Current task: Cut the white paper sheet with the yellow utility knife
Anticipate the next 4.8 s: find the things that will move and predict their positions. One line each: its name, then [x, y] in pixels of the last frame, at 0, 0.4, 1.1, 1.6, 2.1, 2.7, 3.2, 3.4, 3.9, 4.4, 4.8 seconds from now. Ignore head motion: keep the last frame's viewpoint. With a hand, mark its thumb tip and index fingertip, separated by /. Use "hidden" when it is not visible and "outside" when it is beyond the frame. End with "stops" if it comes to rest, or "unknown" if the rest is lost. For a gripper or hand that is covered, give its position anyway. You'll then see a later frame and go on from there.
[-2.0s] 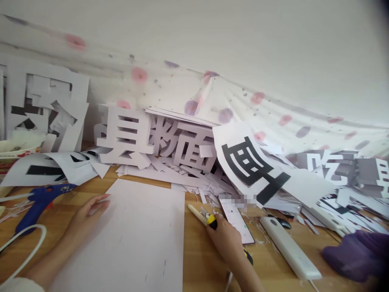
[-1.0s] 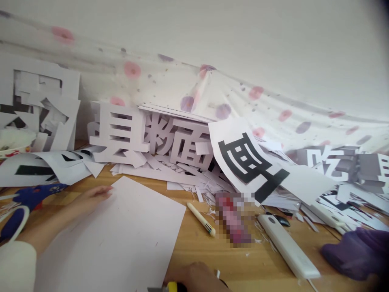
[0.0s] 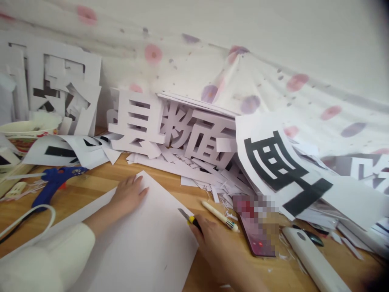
white paper sheet: [128, 242] [125, 249] [123, 254] [133, 256] [136, 258] stops
yellow utility knife: [193, 221] [175, 213] [177, 213] [203, 221] [192, 261] [191, 242] [191, 242] [190, 242] [189, 239] [191, 240] [190, 241]
left hand: [145, 188]/[140, 177] [148, 186]/[145, 175] [149, 185]/[146, 176] [154, 192]/[152, 181] [158, 199]/[157, 187] [158, 200]/[157, 186] unknown
right hand: [195, 224]/[194, 228] [177, 217]/[177, 218] [178, 216]/[180, 220] [200, 225]/[202, 228] [194, 269]/[191, 268] [200, 254]/[192, 251] [199, 251]/[193, 251] [199, 251]/[192, 251] [200, 251]/[195, 251] [209, 258]/[198, 252] [210, 259]/[198, 252]

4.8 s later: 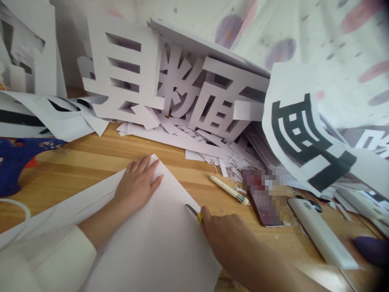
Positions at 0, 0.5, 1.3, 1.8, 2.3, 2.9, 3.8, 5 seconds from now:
yellow utility knife: [200, 217] [200, 217] [271, 237] [271, 234] [209, 218] [199, 215] [197, 214] [200, 218]
right hand: [223, 235]/[208, 227] [221, 234]/[208, 226] [267, 239]/[263, 219] [267, 238]/[265, 222] [208, 222]/[211, 223] [203, 220]/[204, 224] [205, 222]/[204, 224] [216, 229]/[210, 229]

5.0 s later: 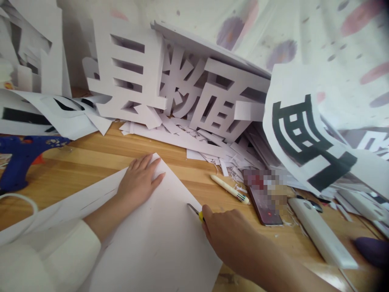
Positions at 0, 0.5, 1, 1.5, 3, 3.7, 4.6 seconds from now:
white paper sheet: [141, 235] [141, 235] [142, 233] [143, 231] [145, 227] stops
yellow utility knife: [201, 216] [203, 218] [207, 221] [208, 224] [216, 236] hidden [228, 251]
right hand: [216, 226]/[210, 227] [215, 227]/[213, 228] [213, 226]/[217, 230] [221, 233]/[219, 236] [225, 252]/[220, 232] unknown

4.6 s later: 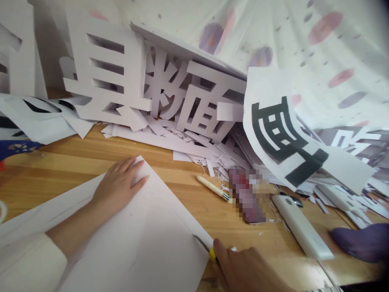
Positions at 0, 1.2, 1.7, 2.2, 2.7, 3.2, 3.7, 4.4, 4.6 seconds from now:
yellow utility knife: [213, 254] [218, 263] [207, 247] [197, 232] [186, 217] [184, 217] stops

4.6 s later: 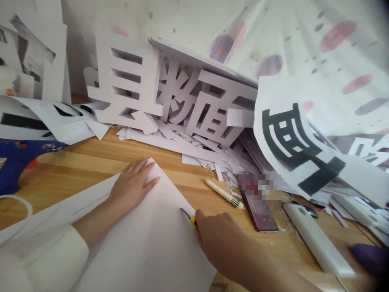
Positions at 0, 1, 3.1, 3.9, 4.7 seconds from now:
yellow utility knife: [193, 220] [204, 235] [228, 253] [193, 218] [196, 224]
right hand: [202, 229]/[202, 232] [213, 244]/[215, 245] [221, 251]/[223, 256] [195, 222]/[197, 224] [201, 231]/[206, 233]

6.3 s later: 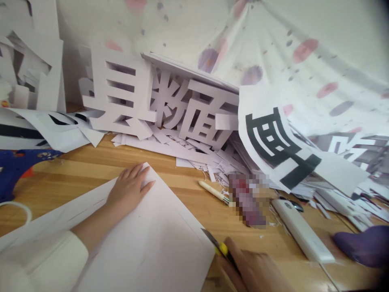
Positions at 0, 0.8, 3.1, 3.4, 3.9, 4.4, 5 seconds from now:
white paper sheet: [132, 239] [133, 238] [130, 237] [133, 237] [120, 228] [118, 223] [116, 217]
yellow utility knife: hidden [187, 217] [240, 256] [226, 228] [209, 235] [204, 236] [202, 232]
left hand: [152, 180]/[148, 167] [152, 181]/[148, 168] [152, 180]/[149, 166] [160, 182]/[158, 166] [167, 181]/[169, 164] [174, 175]/[182, 164] [174, 168]/[176, 167]

